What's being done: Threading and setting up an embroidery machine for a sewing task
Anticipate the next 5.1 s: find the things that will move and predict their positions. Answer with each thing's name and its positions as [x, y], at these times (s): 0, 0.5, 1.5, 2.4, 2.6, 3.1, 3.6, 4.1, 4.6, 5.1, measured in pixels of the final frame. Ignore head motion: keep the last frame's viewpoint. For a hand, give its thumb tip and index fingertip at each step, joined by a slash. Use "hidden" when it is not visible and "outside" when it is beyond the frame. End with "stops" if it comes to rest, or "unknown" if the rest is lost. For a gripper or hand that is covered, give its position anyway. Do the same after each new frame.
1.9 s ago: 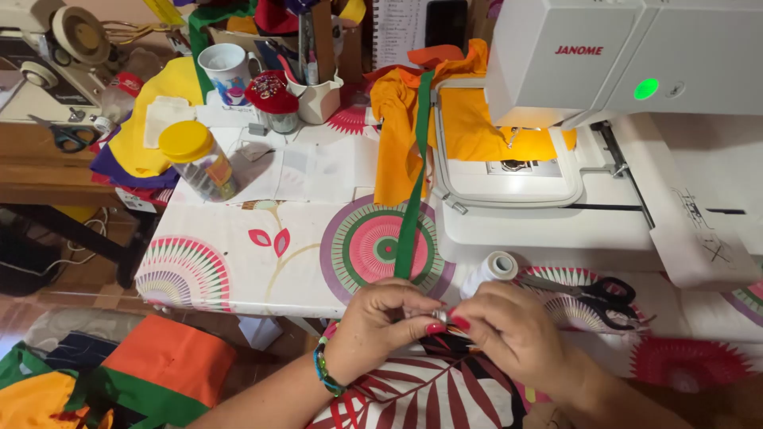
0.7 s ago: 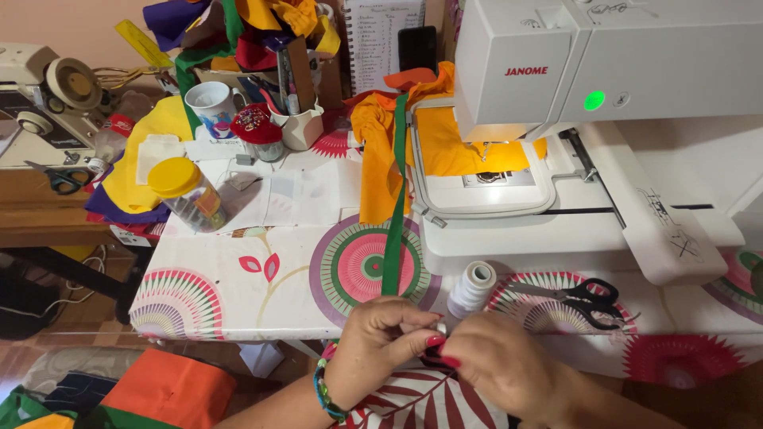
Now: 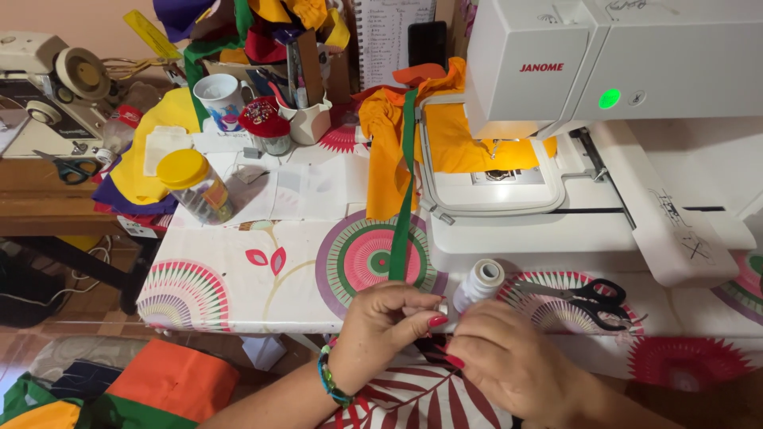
small bobbin with white thread: [442, 310] [514, 323] outside outside outside hidden hidden hidden outside outside
left hand: [440, 316]/[441, 303] [468, 312]/[470, 289] [677, 21]/[671, 39] outside outside outside outside/[551, 3] outside/[596, 20] [637, 77]/[632, 101] [669, 193]/[672, 193]
right hand: [459, 359]/[449, 348] [485, 274]/[480, 271] outside outside outside outside outside outside outside [637, 177]/[651, 105]

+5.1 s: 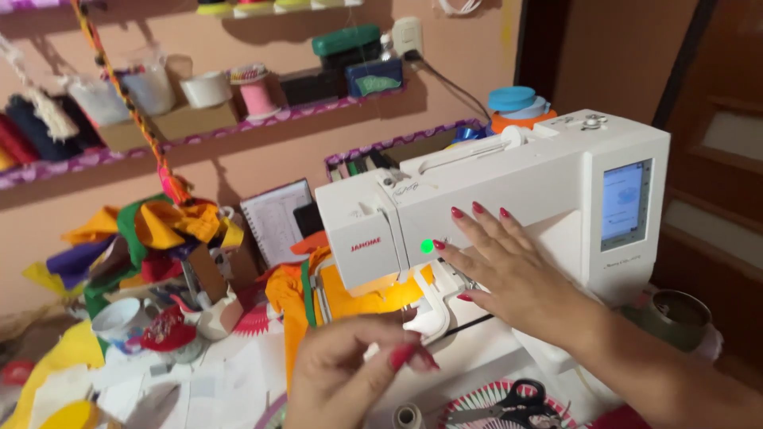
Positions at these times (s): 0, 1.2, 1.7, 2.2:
right hand: [466, 298]/[438, 252] [508, 413]/[480, 384] unknown

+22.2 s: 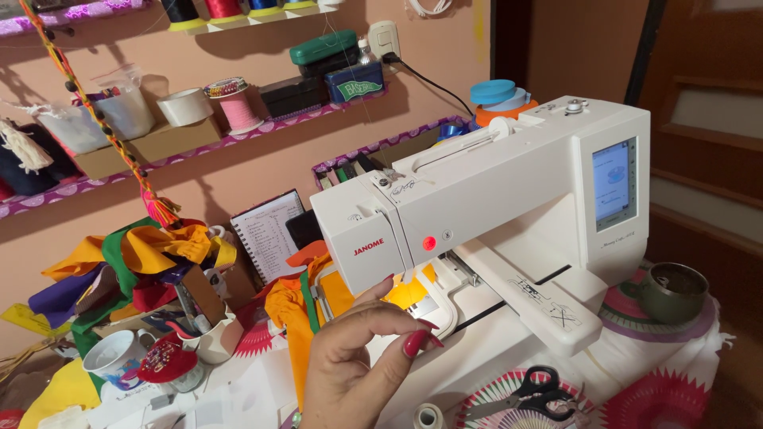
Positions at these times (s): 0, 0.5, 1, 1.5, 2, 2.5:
left hand: [420, 335]/[427, 331] [424, 335]/[431, 333] [424, 341]/[433, 338] [428, 340]/[438, 342] [430, 337]/[441, 337] [426, 333]/[434, 329]

